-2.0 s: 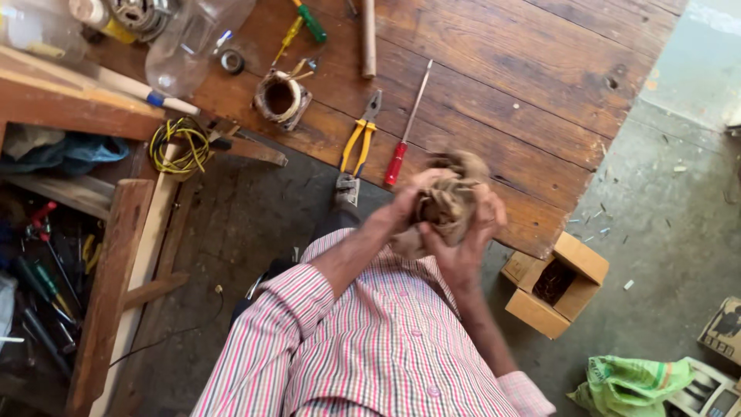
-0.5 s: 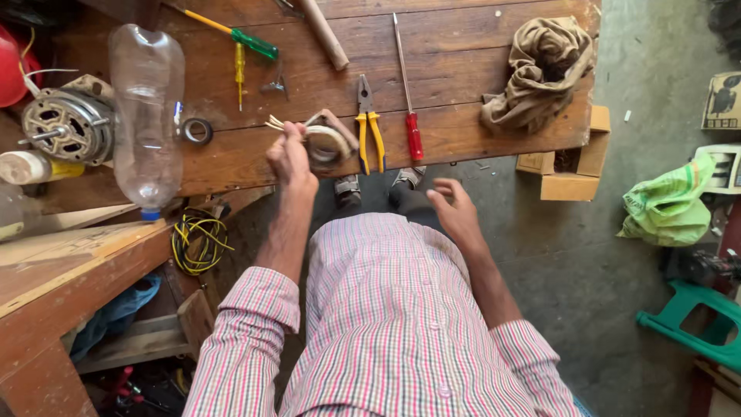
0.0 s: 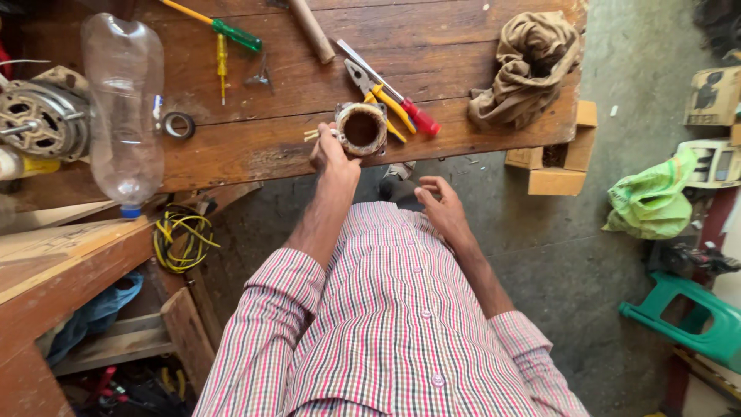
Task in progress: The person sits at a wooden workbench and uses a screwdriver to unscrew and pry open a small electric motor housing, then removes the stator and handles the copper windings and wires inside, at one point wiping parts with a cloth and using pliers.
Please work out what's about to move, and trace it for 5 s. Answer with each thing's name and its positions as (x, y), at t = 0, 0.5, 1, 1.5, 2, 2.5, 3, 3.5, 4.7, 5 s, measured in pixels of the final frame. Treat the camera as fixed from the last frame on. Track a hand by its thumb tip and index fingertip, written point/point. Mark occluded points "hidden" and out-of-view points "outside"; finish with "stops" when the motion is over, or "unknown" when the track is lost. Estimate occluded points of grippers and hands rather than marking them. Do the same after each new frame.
brown cloth rag: (528, 70) (528, 70) (530, 57) (500, 171) (550, 153) (454, 123) (210, 81) hidden (228, 65) (228, 65)
motor stator with windings and lead wires: (361, 129) (411, 81) stops
yellow-handled pliers: (377, 96) (415, 41) stops
long red-handled screwdriver: (391, 90) (448, 25) stops
left hand: (320, 103)/(333, 98) (474, 153)/(468, 152) (457, 171)/(460, 161) (513, 102)/(519, 86) (571, 160)/(555, 126) (452, 146)/(439, 129) (190, 193)/(180, 183) (344, 304)/(338, 303) (310, 234)/(303, 231) (301, 209)/(294, 206)
right hand: (406, 174)/(408, 162) (474, 148)/(443, 139) (528, 59)/(592, 31) (556, 158)/(572, 130) (585, 157)/(557, 113) (511, 74)/(487, 60) (457, 199)/(466, 192) (443, 261)/(450, 265) (453, 207)/(457, 205) (456, 206)/(454, 211)

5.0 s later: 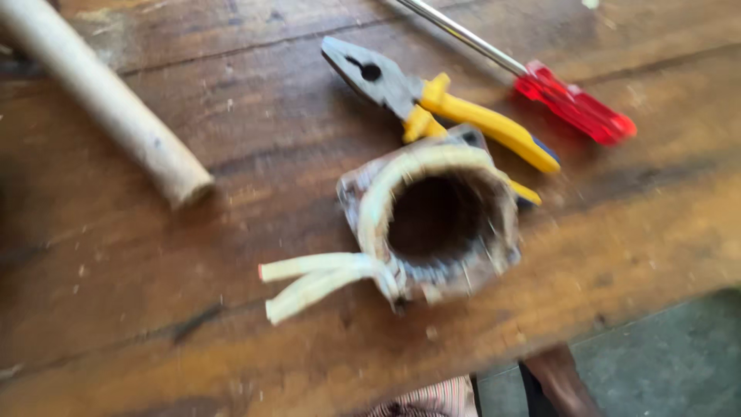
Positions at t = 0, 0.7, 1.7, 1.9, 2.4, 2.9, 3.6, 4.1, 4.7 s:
motor stator with windings and lead wires: (432, 220) (432, 220) (390, 209) (386, 214) (383, 213) (383, 215) (389, 210) (398, 207) (397, 210)
left hand: (265, 375)/(252, 368) outside (321, 230)/(294, 213) (333, 247)/(297, 208) (367, 279)/(328, 248) (351, 263)/(322, 245) (350, 260)/(322, 243) (346, 271)/(311, 225) (307, 242)/(284, 197)
right hand: (515, 329)/(511, 335) (595, 319)/(617, 307) (477, 118)/(445, 66) (491, 117)/(449, 73) (470, 123)/(435, 95) (461, 122)/(424, 107) (538, 104)/(433, 99) (660, 5)/(544, 22) (502, 145)/(490, 111)

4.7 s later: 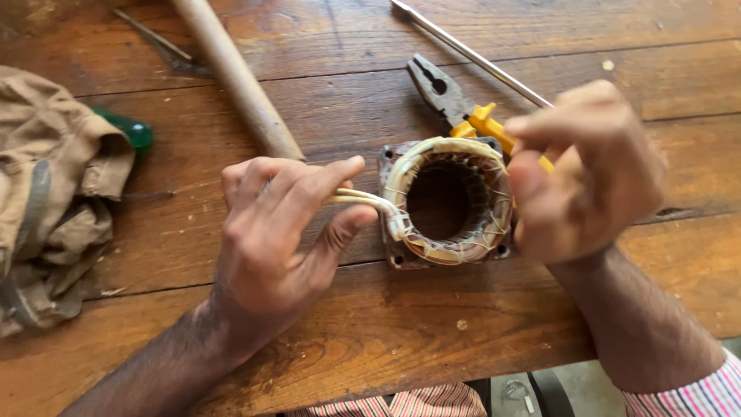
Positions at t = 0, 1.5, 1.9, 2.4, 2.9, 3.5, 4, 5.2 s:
motor stator with windings and lead wires: (446, 203) (359, 177) (367, 170) (366, 167) (365, 172) (360, 186) (358, 171) (363, 167)
left hand: (371, 220)/(359, 181) (417, 274)/(393, 234) (404, 226)/(378, 181) (378, 234)/(362, 208) (397, 212)/(375, 204) (379, 191)/(354, 198) (379, 196)/(359, 200) (382, 204)/(362, 197)
right hand: (537, 151)/(527, 130) (380, 260)/(388, 214) (394, 203)/(414, 196) (453, 173)/(470, 165) (427, 194)/(424, 177) (454, 202)/(425, 181) (412, 224)/(417, 191) (405, 229)/(414, 218)

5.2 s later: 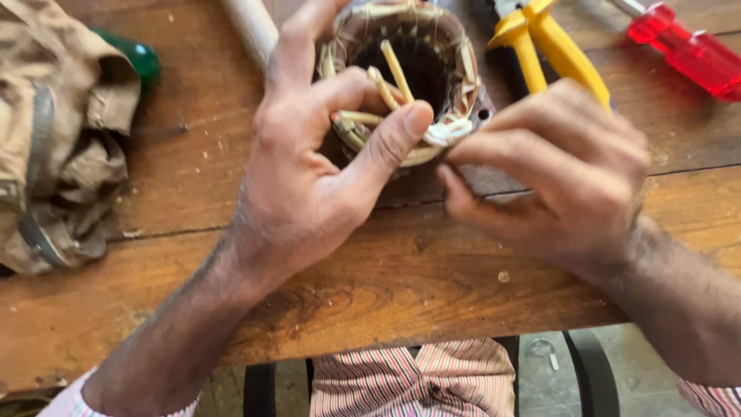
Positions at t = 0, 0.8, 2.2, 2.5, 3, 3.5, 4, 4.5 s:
brown cloth rag: (60, 133) (60, 133) (60, 133) (60, 133) (1, 69) outside (64, 272) (64, 272)
motor stator with windings and lead wires: (399, 81) (405, 77) (414, 71) (397, 71) stops
small yellow tester screwdriver: hidden hidden hidden hidden hidden outside (45, 60) (506, 89)
left hand: (423, 125)/(398, 121) (430, 122)/(400, 120) (430, 124)/(408, 118) outside outside unknown
right hand: (447, 162)/(459, 146) (459, 157)/(469, 145) (463, 146)/(468, 147) (497, 116)/(514, 105) (507, 79)/(514, 72) (495, 107)/(503, 86) (569, 39)/(567, 41) (546, 173)/(549, 3)

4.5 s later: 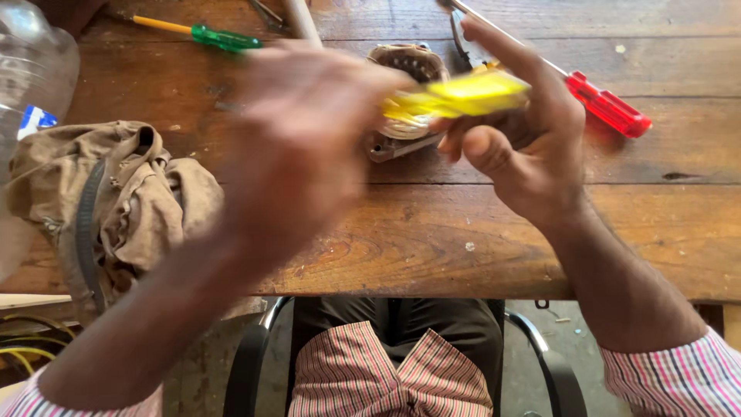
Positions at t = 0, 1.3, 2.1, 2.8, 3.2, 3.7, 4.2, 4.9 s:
small yellow tester screwdriver: (463, 96) (554, 153) (546, 159) (528, 111) (556, 156) (537, 176) (545, 124) (515, 75)
left hand: (370, 100)/(387, 83) (439, 113)/(433, 54) (442, 113)/(434, 54) (439, 112)/(434, 52) (440, 110)/(434, 53) (437, 110)/(434, 55) (434, 107)/(436, 52) (437, 104)/(437, 55)
right hand: (476, 128)/(481, 48) (508, 141)/(534, 127) (494, 158)/(526, 124) (513, 105)/(515, 96) (511, 146)/(535, 121) (490, 158)/(509, 129) (503, 123)/(513, 100) (495, 87)/(487, 83)

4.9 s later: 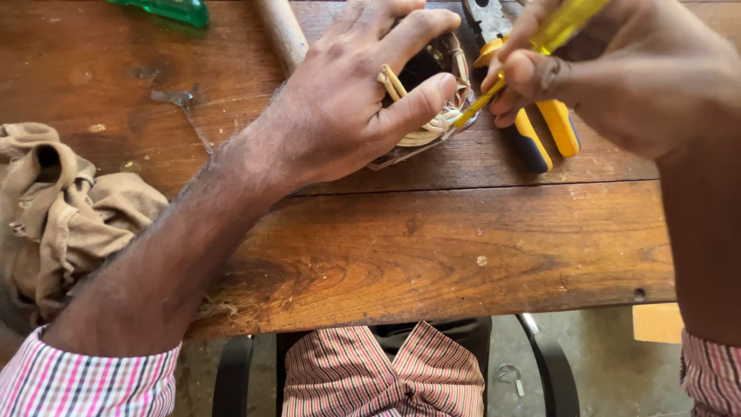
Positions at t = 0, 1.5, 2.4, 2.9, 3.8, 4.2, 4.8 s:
motor stator with windings and lead wires: (417, 90) (412, 105) (413, 81) (411, 81) (407, 82) stops
small yellow tester screwdriver: (535, 49) (439, 65) (591, 33) (584, 65) (612, 69) (610, 61) (522, 63)
left hand: (447, 89)/(444, 22) (430, 83)/(437, 23) (440, 137)/(420, 120) (436, 133)/(426, 113) (424, 118)/(410, 116) (425, 123)/(419, 114) (424, 119)/(419, 110)
right hand: (522, 70)/(507, 61) (416, 96)/(450, 99) (551, 40)/(556, 35) (533, 63)/(539, 54) (564, 75)/(564, 57) (550, 35)/(568, 27) (454, 136)/(486, 129)

